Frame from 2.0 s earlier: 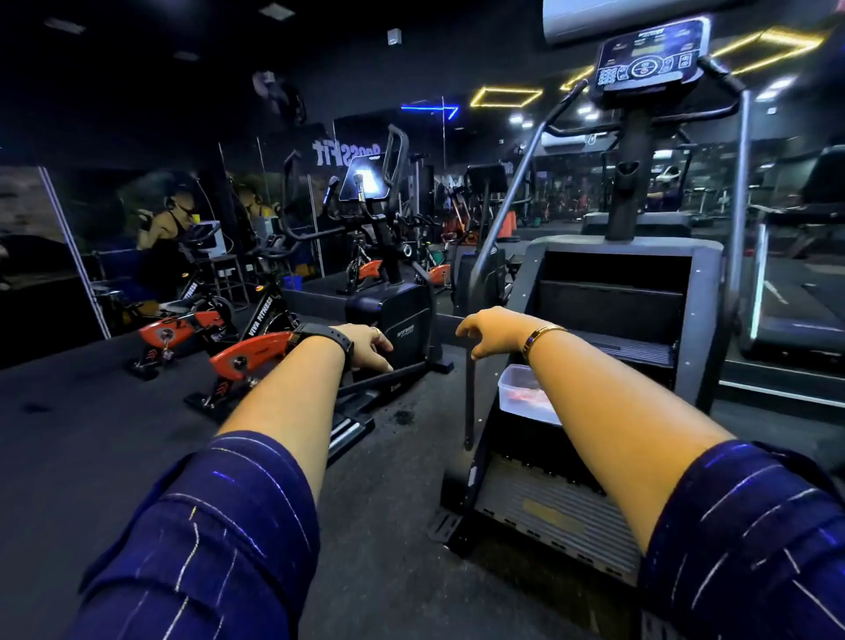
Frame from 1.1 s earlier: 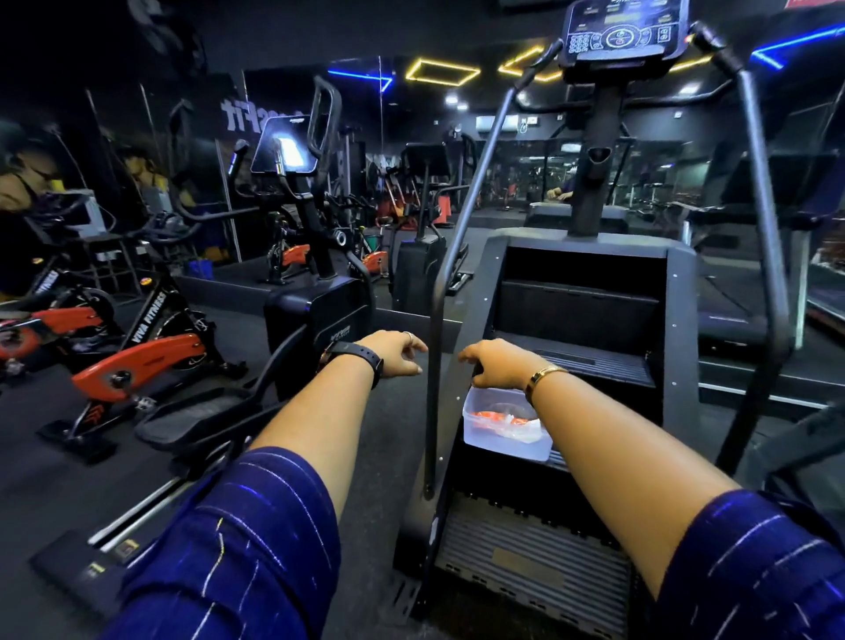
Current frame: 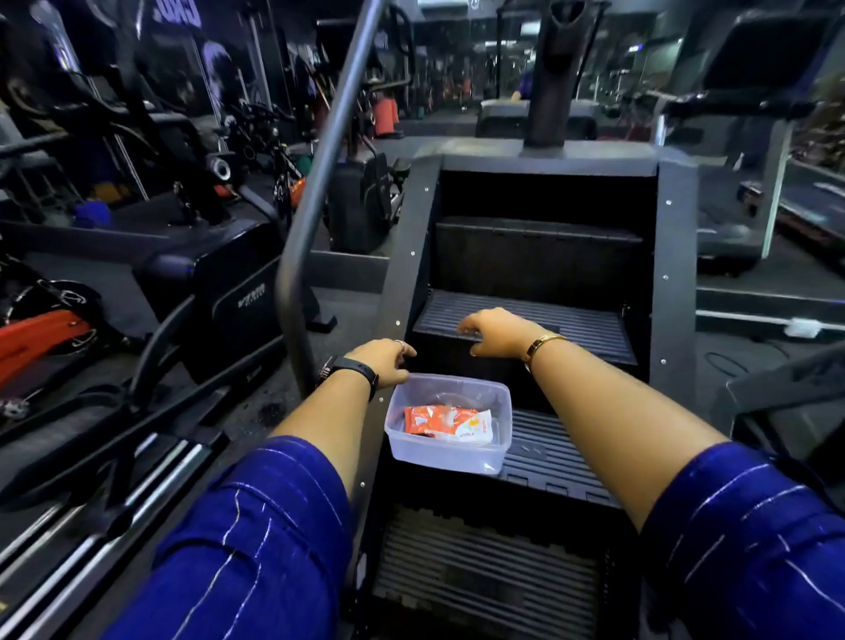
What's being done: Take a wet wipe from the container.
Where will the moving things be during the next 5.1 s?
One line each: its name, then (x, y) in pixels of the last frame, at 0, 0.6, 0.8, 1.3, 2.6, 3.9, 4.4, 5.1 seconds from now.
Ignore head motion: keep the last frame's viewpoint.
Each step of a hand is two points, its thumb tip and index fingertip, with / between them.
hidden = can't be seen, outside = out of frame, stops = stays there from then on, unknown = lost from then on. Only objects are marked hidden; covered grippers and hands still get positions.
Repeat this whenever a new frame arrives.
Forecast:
white wet wipe: hidden hidden hidden hidden (452, 417) (463, 397) (488, 430) (648, 583)
orange and white wipes packet: (448, 422) (448, 422) (448, 422) (454, 423) (445, 442) (455, 428) (462, 421) (442, 432)
left hand: (405, 373)/(412, 352) (423, 367)/(428, 351) (429, 381)/(433, 365) (434, 401)/(434, 389) (436, 425)/(434, 412) (444, 400)/(444, 386) (446, 420)/(457, 401) (589, 553)/(611, 523)
right hand: (475, 348)/(461, 325) (470, 352)/(461, 338) (474, 365)/(466, 353) (474, 387)/(466, 381) (452, 423)/(453, 416) (474, 399)/(466, 394) (496, 440)/(486, 434) (668, 597)/(676, 585)

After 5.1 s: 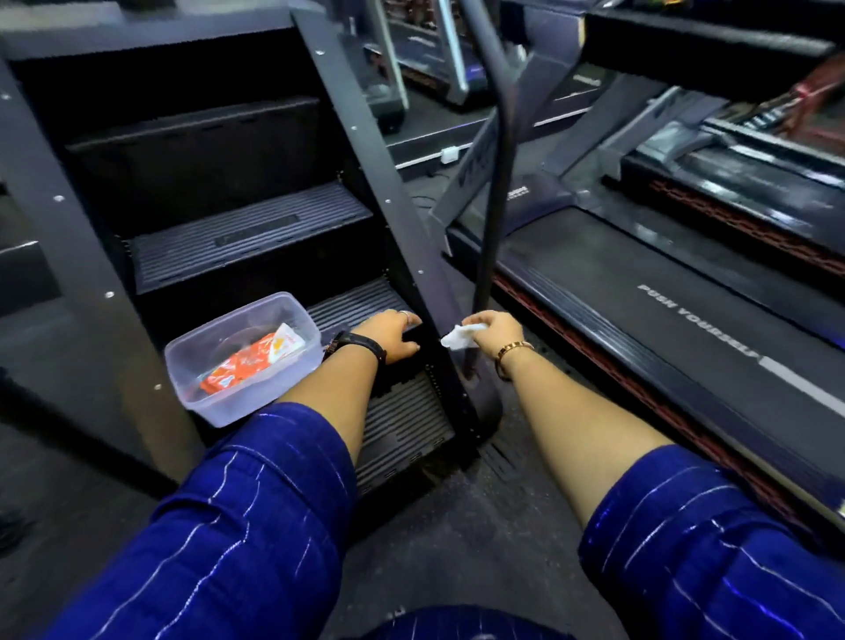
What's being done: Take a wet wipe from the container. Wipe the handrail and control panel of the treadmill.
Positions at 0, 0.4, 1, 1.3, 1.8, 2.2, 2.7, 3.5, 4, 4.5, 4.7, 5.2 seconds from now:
white wet wipe: (461, 337) (670, 358) outside outside (833, 185) (807, 136) (818, 73) (776, 69) (770, 85) (793, 72) (784, 59) (758, 69)
left hand: (423, 346)/(424, 319) (609, 352)/(608, 315) (788, 353)/(788, 316) (762, 295)/(767, 265) (717, 196)/(722, 176) (738, 143)/(749, 122) (739, 107)/(750, 62) (733, 82)/(750, 35) (728, 79)/(739, 37) stops
right hand: (474, 334)/(474, 325) (689, 352)/(683, 346) outside outside outside (822, 129)/(821, 122) (823, 79)/(820, 69) (763, 97)/(778, 62) (742, 112)/(776, 73) (759, 100)/(797, 64) (745, 90)/(782, 53) (729, 102)/(755, 63)

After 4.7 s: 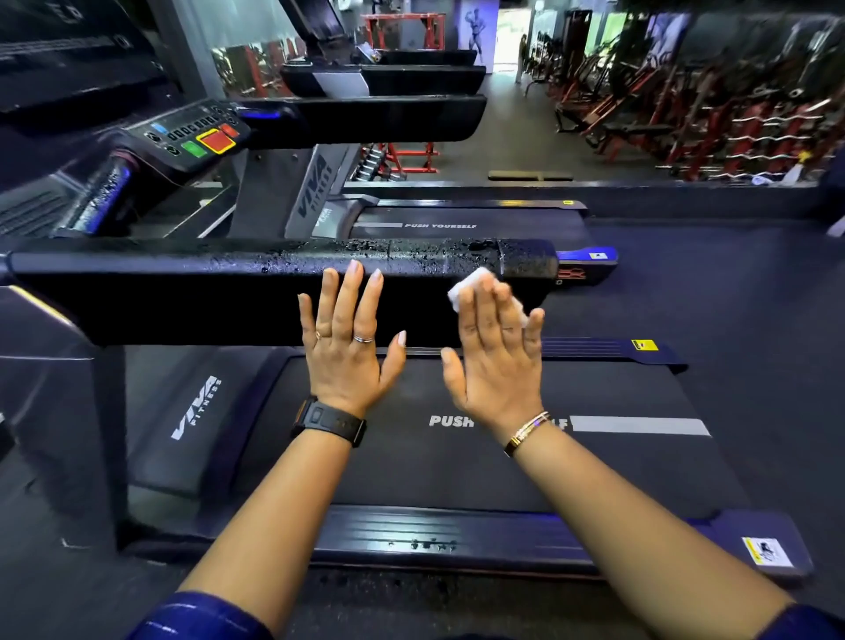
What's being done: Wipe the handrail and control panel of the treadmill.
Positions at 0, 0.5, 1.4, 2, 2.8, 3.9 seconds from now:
white wet wipe: (473, 289) (437, 303) (413, 327) (417, 302) (386, 306) (345, 320)
left hand: (400, 323)/(372, 271) (393, 325)/(373, 272) (372, 315)/(366, 269) (354, 309)/(342, 258) (323, 318)/(313, 263) (273, 314)/(243, 256)
right hand: (445, 343)/(469, 289) (429, 358)/(433, 308) (414, 376)/(404, 325) (411, 352)/(420, 293) (383, 351)/(379, 299) (336, 359)/(337, 311)

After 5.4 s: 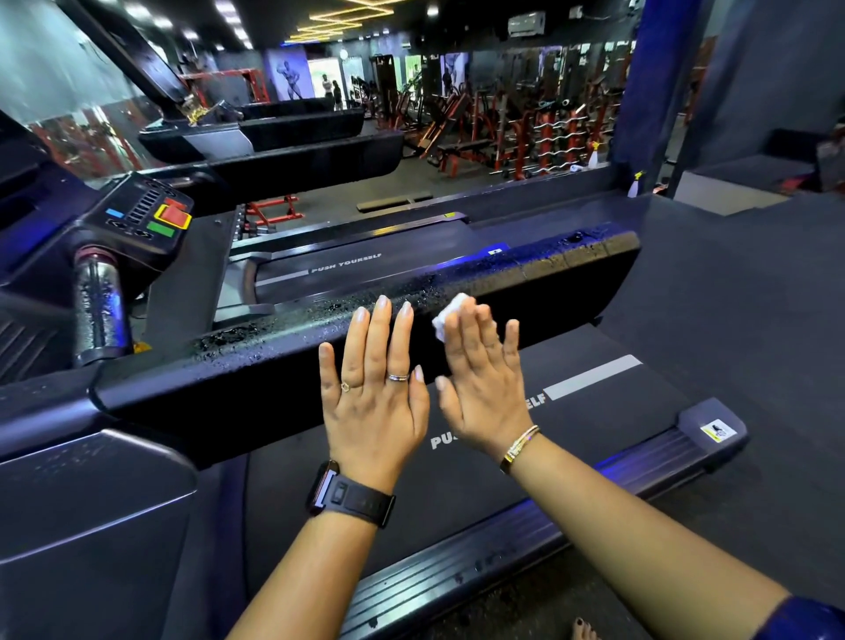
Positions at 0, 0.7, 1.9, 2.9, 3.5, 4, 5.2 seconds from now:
white wet wipe: (452, 315) (452, 353) (430, 331) (445, 354) (520, 325) (546, 298) (542, 308)
right hand: (440, 366)/(454, 308) (458, 384)/(461, 331) (433, 388)/(431, 336) (455, 396)/(451, 343) (501, 366)/(528, 308) (512, 347)/(553, 289) (507, 359)/(547, 302)

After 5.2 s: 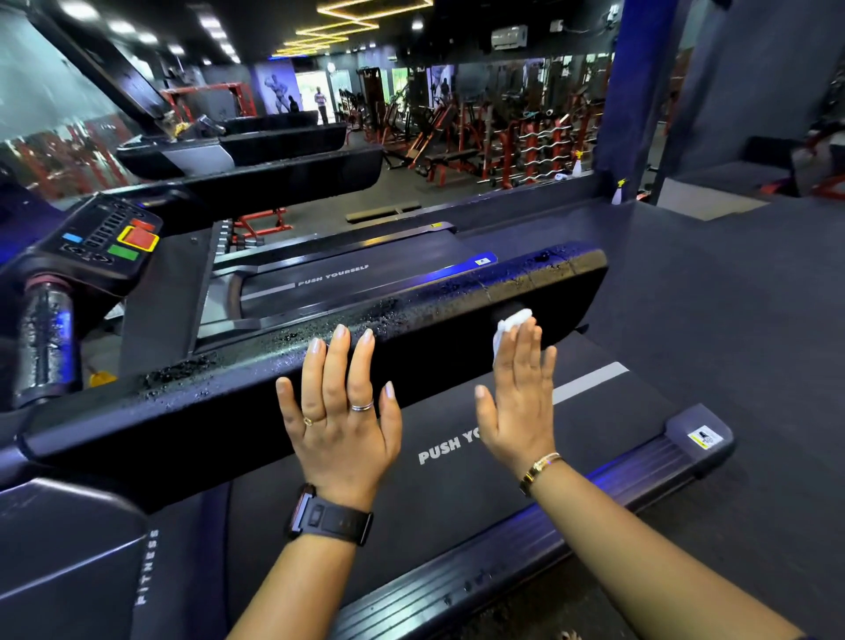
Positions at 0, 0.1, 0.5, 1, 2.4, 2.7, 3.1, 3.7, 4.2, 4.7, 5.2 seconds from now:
white wet wipe: (511, 327) (532, 326) (530, 324) (517, 330) (412, 356) (417, 372) (420, 366) (331, 397) (295, 386) (287, 381) (261, 412)
left hand: (381, 380)/(355, 337) (380, 378)/(355, 335) (380, 378)/(355, 334) (380, 377)/(354, 333) (378, 380)/(354, 329) (379, 383)/(354, 330) (317, 414)/(280, 365) (252, 428)/(203, 382) (234, 429)/(187, 380) (229, 438)/(189, 382) (175, 472)/(101, 425)
right hand: (478, 379)/(515, 321) (502, 367)/(548, 315) (499, 367)/(546, 314) (469, 380)/(519, 326) (412, 411)/(414, 348) (398, 432)/(410, 369) (390, 432)/(406, 369) (333, 451)/(322, 393) (307, 444)/(287, 390) (301, 444)/(286, 386) (269, 480)/(247, 421)

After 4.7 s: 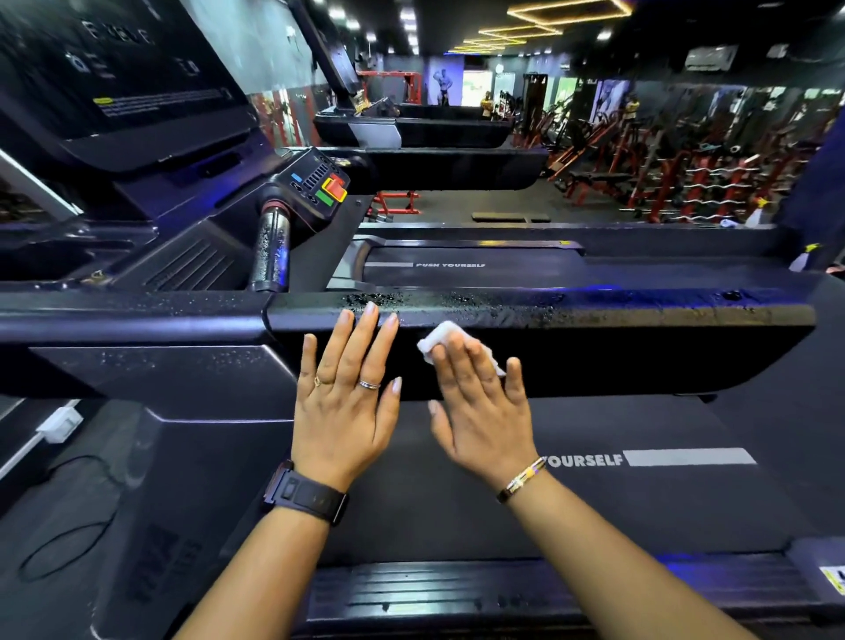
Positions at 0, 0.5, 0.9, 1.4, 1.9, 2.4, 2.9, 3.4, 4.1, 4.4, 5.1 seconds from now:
white wet wipe: (445, 339) (413, 359) (392, 363) (393, 381) (396, 358) (359, 343) (300, 325) (296, 327) (335, 334) (437, 322) (426, 345)
left hand: (390, 370)/(381, 314) (341, 382)/(316, 325) (336, 386)/(314, 327) (334, 390)/(313, 326) (309, 388)/(293, 320) (279, 385)/(257, 321) (274, 381)/(249, 317) (272, 380)/(250, 318) (280, 379)/(251, 318) stops
right hand: (436, 398)/(449, 342) (399, 419)/(407, 361) (389, 421)/(383, 365) (405, 428)/(393, 374) (393, 414)/(390, 359) (348, 402)/(343, 345) (307, 393)/(285, 332) (309, 396)/(282, 338) (353, 394)/(332, 337) (375, 387)/(419, 324) (395, 410)/(417, 346)

